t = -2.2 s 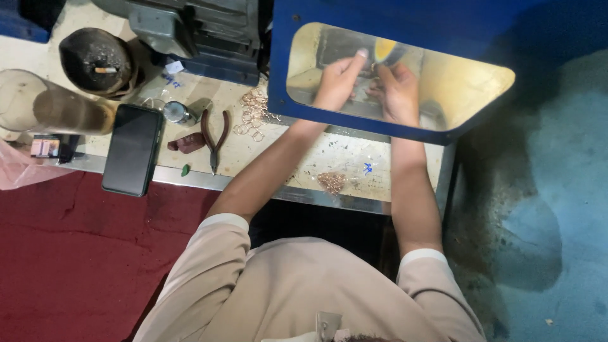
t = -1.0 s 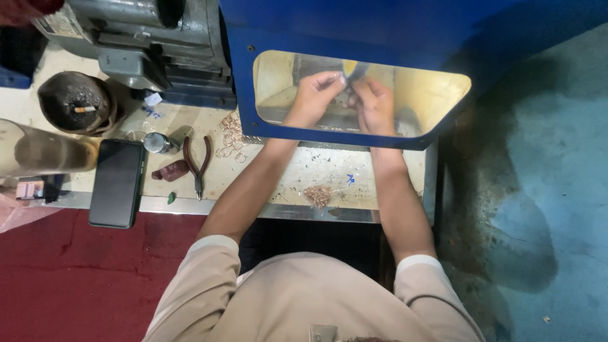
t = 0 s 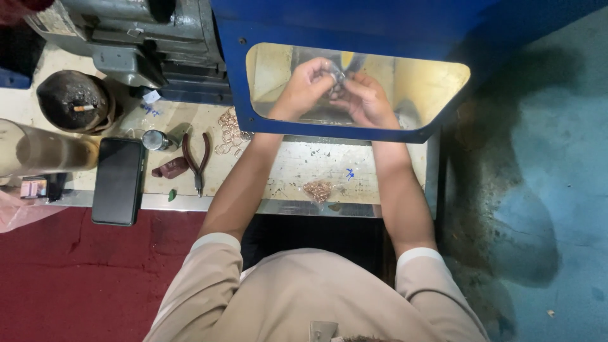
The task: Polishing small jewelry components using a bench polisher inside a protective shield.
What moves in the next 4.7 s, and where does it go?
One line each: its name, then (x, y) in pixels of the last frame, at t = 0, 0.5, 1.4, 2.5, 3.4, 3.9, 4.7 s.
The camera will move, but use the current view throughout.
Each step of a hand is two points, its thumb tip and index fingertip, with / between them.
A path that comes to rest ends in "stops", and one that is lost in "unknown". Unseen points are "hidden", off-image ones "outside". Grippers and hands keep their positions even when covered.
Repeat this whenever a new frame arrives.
small silver ring: (338, 77) (339, 72) (339, 73) (335, 73) (324, 62) (318, 56) (334, 71)
left hand: (335, 80)/(340, 79) (340, 69)/(343, 72) (341, 73)/(344, 70) (334, 69)/(337, 70) (313, 58)/(304, 58) (320, 55)/(310, 51) (338, 67)/(332, 57)
right hand: (340, 82)/(337, 79) (348, 75)/(345, 69) (340, 77)/(346, 78) (332, 71)/(336, 74) (331, 45)/(343, 29) (339, 69)/(354, 57) (332, 76)/(339, 77)

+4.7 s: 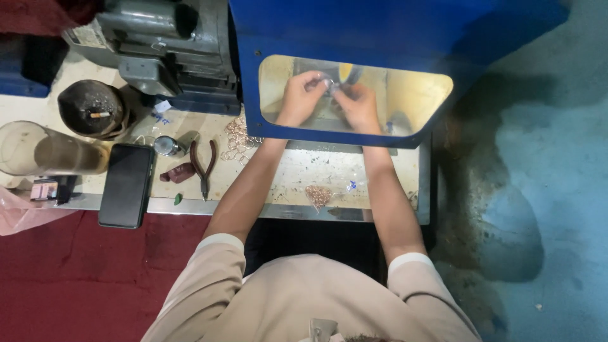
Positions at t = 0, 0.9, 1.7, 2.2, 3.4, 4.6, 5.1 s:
left hand: (333, 82)/(328, 73) (340, 82)/(340, 78) (337, 84)/(336, 81) (339, 82)/(338, 80) (336, 81)/(336, 79) (340, 86)/(341, 84) (342, 88)/(343, 86)
right hand: (328, 90)/(335, 91) (349, 85)/(351, 93) (332, 87)/(338, 91) (342, 86)/(345, 87) (340, 84)/(342, 84) (345, 87)/(345, 91) (341, 87)/(344, 92)

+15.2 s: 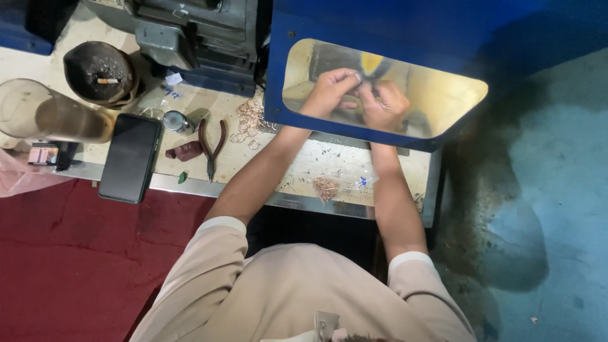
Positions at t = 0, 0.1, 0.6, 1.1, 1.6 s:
right hand: (366, 79)/(366, 89) (366, 78)/(364, 89) (361, 88)/(363, 86) (361, 81)/(360, 84) (352, 89)/(356, 80)

